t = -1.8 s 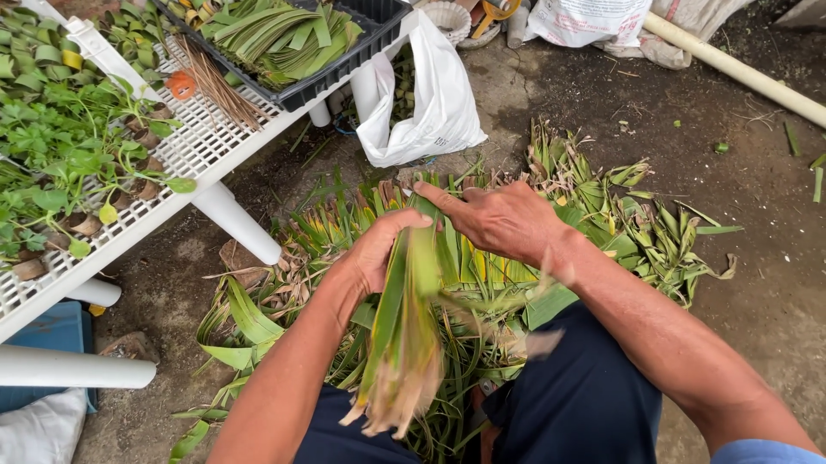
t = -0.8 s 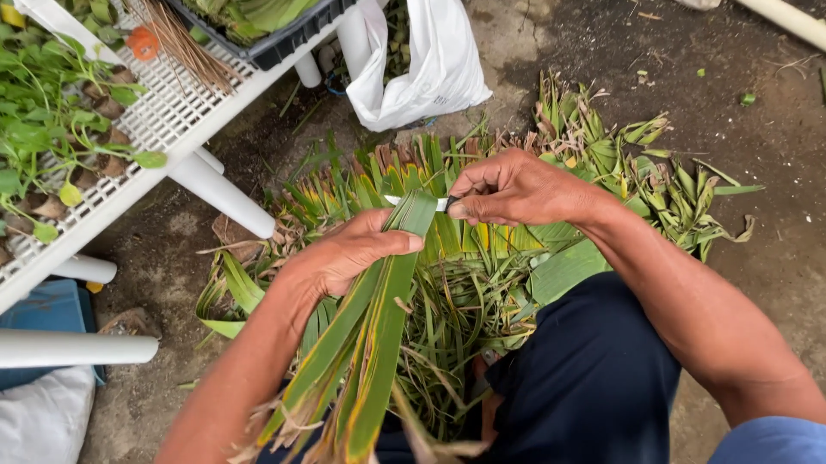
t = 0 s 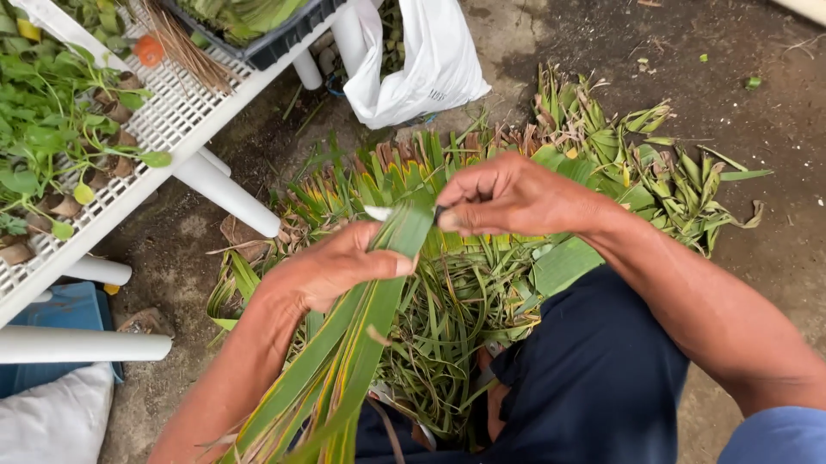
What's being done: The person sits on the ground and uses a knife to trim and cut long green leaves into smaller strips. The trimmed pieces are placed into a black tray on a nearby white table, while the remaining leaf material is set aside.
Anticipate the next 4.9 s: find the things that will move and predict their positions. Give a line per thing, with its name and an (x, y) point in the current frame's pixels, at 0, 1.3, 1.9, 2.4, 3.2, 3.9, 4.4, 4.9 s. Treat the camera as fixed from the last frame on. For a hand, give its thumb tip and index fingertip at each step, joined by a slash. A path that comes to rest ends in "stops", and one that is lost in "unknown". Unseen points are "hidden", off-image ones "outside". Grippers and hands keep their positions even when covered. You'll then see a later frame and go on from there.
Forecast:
small black-handled knife: (435, 215) (507, 222) (438, 175) (468, 177) (434, 193) (424, 208) (504, 163) (475, 178)
bunch of long leaf strips with dry tips: (346, 342) (424, 262) (440, 233) (452, 202) (411, 194) (406, 238) (384, 206) (428, 158)
left hand: (416, 270)/(419, 241) (391, 163)/(382, 169) (397, 128)/(397, 138) outside outside (425, 152)/(432, 144) (380, 146)/(394, 150) (423, 157)/(422, 136)
right hand: (456, 222)/(437, 219) (456, 141)/(446, 162) (399, 203)/(395, 209) (432, 190)/(433, 218) (394, 195)/(390, 215) (385, 218)/(398, 238) (485, 180)/(461, 184) (486, 202)/(470, 206)

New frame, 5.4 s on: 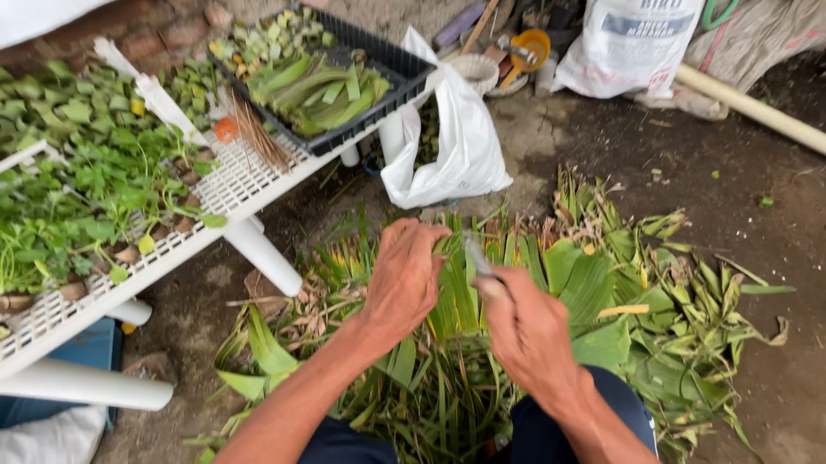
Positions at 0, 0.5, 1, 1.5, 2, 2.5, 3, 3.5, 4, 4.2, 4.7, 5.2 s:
small black-handled knife: (487, 271) (479, 268) (485, 272) (498, 292) (491, 329) (495, 345) (480, 350) (520, 314) (499, 300) (504, 282) (511, 345) (513, 317)
bunch of long leaf strips with dry tips: (436, 251) (442, 258) (397, 270) (413, 268) (416, 254) (421, 265) (429, 282) (453, 292) (466, 311) (469, 304) (478, 323) (485, 288)
left hand: (433, 254)/(446, 239) (442, 256)/(449, 249) (438, 272)/(442, 272) (414, 286)/(460, 287) (380, 251)/(440, 255) (396, 247)/(445, 258) (393, 262)/(441, 266) (463, 324)/(469, 350) (471, 339)/(475, 361) (472, 335)/(483, 344) (481, 332)/(488, 345) (474, 305)/(488, 322)
right hand: (489, 297)/(478, 296) (493, 281)/(471, 290) (466, 282)/(458, 291) (476, 300)/(467, 302) (462, 334)/(453, 332) (468, 342)/(463, 338) (477, 367)/(480, 351) (496, 317)/(496, 292) (463, 306)/(479, 300) (476, 286)/(492, 275) (512, 325)/(502, 359) (513, 306)/(494, 299)

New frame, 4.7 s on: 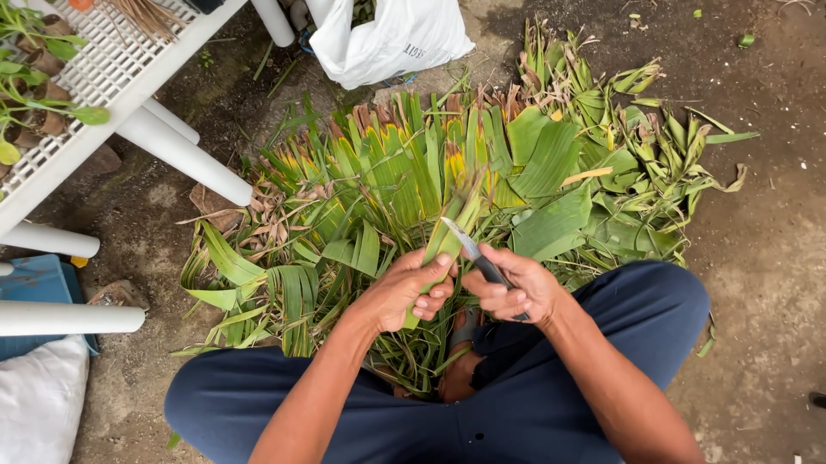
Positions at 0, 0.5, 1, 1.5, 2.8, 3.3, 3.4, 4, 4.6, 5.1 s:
small black-handled knife: (483, 263) (484, 233) (479, 215) (460, 214) (473, 202) (470, 202) (469, 198) (456, 196) (444, 207) (474, 217)
bunch of long leaf strips with dry tips: (445, 245) (453, 204) (450, 191) (433, 195) (450, 171) (443, 177) (444, 173) (441, 178) (432, 250) (441, 249)
left hand: (449, 255)/(458, 266) (438, 228)/(456, 242) (421, 197)/(456, 231) (414, 195)/(443, 231) (410, 182)/(450, 224) (423, 202)/(439, 201) (423, 200)/(439, 200) (405, 185)/(443, 210) (449, 226)/(450, 231) (459, 250)/(457, 253)
right hand: (484, 241)/(474, 280) (483, 220)/(462, 215) (480, 200)/(463, 193) (473, 202)/(458, 194) (467, 189)/(460, 194) (467, 188)/(461, 187) (468, 186)/(461, 186) (461, 199)/(435, 185) (470, 222)/(426, 183) (482, 232)/(455, 160)

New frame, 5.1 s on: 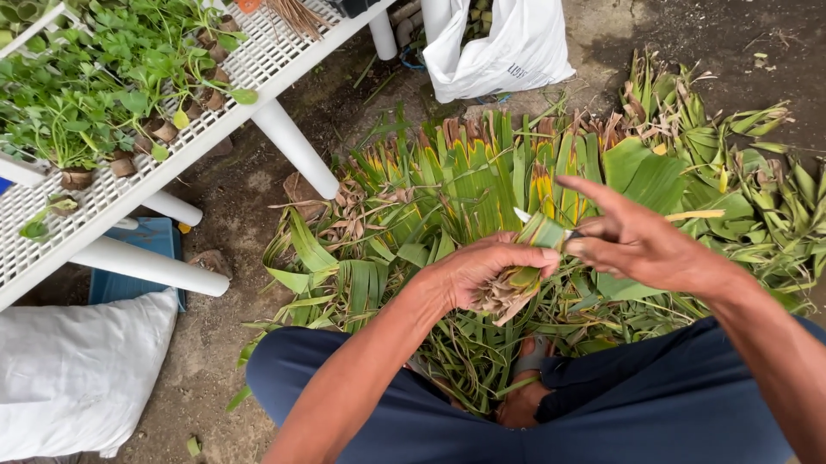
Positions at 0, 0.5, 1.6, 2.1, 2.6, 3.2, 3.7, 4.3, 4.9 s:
small black-handled knife: (569, 235) (585, 246) (574, 276) (672, 244) (679, 262) (607, 220) (569, 202) (642, 178) (608, 288)
bunch of long leaf strips with dry tips: (523, 264) (541, 286) (514, 296) (581, 354) (582, 351) hidden hidden hidden hidden
short stack of pale green leaf strips: hidden hidden hidden hidden (508, 259) (544, 223) outside outside hidden
left hand: (550, 265)/(545, 269) (573, 281)/(554, 295) (543, 293)/(551, 286) (607, 311)/(594, 281) (518, 234)/(552, 232) (539, 257)/(537, 235) outside outside (323, 242)/(308, 231)
right hand: (577, 250)/(555, 177) (593, 266)/(575, 181) (588, 284)/(566, 238) (647, 239)/(622, 219) (635, 257)/(610, 256) (555, 220)/(561, 204) (560, 198)/(532, 195) (636, 186)/(629, 188) (597, 284)/(611, 283)

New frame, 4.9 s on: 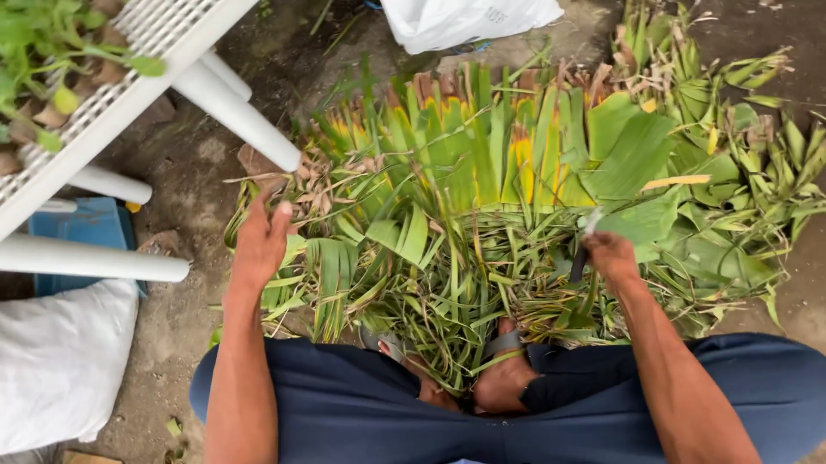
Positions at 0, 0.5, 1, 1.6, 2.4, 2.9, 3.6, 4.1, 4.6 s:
small black-handled knife: (585, 245) (585, 227) stops
split green banana leaf section: (374, 245) (396, 241) (402, 249) (429, 226) (421, 196) (436, 206) (446, 210) (452, 224) (441, 214)
left hand: (287, 207)/(271, 194) (341, 236)/(351, 240) (354, 256)/(384, 268) (356, 256)/(334, 228) (301, 266)/(293, 249) (437, 242)/(447, 243) (442, 246)/(436, 235) (455, 264)/(447, 253) (424, 246)/(426, 237)
right hand: (575, 240)/(588, 238) (439, 255)/(453, 255) (496, 226)/(499, 219) (565, 190)/(561, 194) (490, 226)/(486, 228) (477, 249)/(477, 244) (467, 235)/(469, 227) (464, 215)/(464, 203) (481, 203)/(478, 191)

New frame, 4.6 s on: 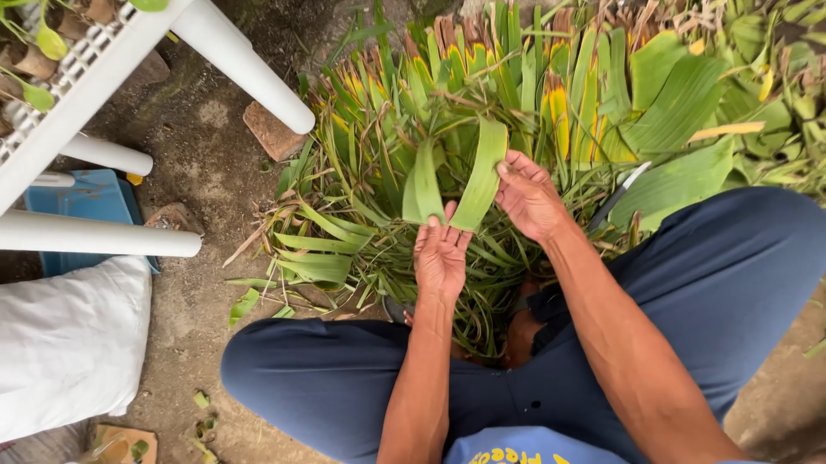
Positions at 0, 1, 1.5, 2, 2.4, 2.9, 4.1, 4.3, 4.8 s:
split green banana leaf section: (458, 187) (471, 194) (473, 194) (475, 200) (477, 200) (491, 187) (485, 195) (489, 195) (477, 188)
left hand: (436, 219)/(437, 209) (465, 216)/(465, 214) (470, 214)/(469, 215) (475, 216)/(472, 216) (480, 222)/(474, 220) (483, 189)/(476, 184) (461, 210)/(471, 213) (475, 211)/(467, 217) (459, 213)/(455, 224)
right hand: (496, 170)/(493, 157) (485, 188)/(491, 165) (486, 194)/(488, 159) (487, 193)/(488, 164) (505, 173)/(500, 160) (504, 189)/(496, 172) (513, 179)/(515, 174) (519, 180)/(520, 177) (486, 201)/(487, 192)

